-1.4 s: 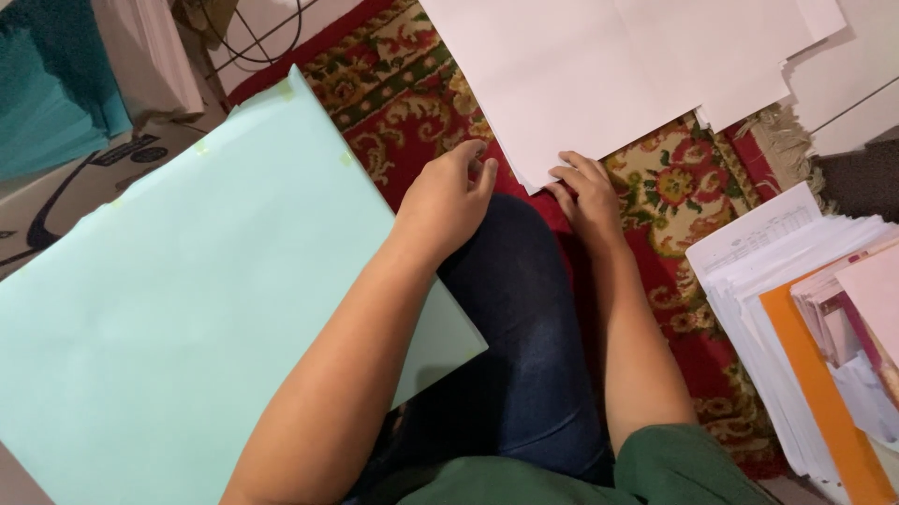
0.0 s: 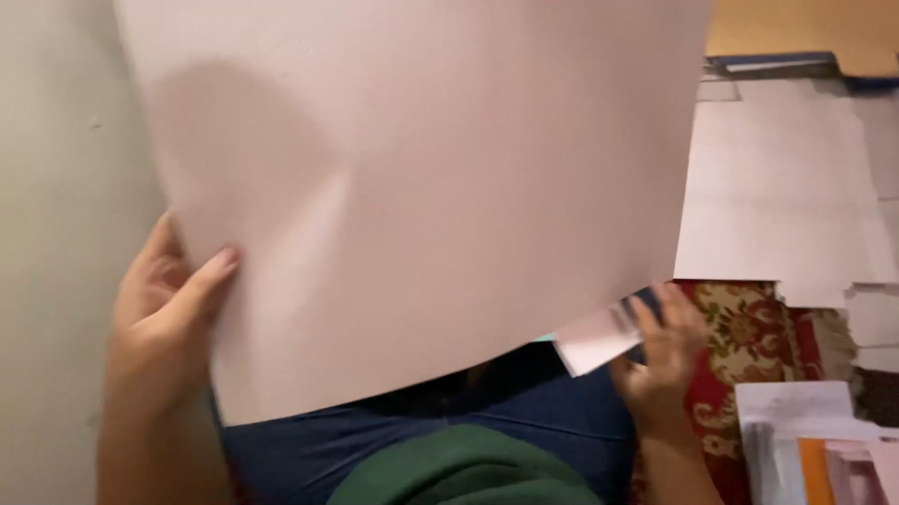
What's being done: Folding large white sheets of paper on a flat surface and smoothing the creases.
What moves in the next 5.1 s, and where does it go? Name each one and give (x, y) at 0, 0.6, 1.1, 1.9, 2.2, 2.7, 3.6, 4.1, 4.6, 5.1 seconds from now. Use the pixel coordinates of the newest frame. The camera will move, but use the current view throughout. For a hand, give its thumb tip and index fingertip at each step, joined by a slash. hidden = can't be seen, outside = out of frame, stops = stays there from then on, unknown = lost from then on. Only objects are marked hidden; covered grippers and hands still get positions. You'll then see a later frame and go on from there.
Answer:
large white paper sheet with tabs: (421, 182) (284, 239) (324, 228) (327, 224) (331, 225) (333, 223) (330, 223) (332, 226) (340, 230) (321, 242)
left hand: (232, 256)/(230, 200) (132, 297)/(111, 262) (391, 290)/(383, 248) (352, 286)/(358, 242) (348, 286)/(360, 242) (345, 281)/(354, 244) (343, 278)/(353, 248) (348, 277)/(353, 248) (424, 359)/(423, 301) (411, 357)/(427, 334)
right hand: (613, 331)/(631, 304) (437, 324)/(444, 334) (435, 285)/(451, 301) (372, 291)/(377, 247) (399, 280)/(414, 233) (414, 279)/(431, 231) (405, 284)/(418, 236) (409, 278)/(433, 230) (532, 252)/(569, 216) (496, 266)/(495, 241)

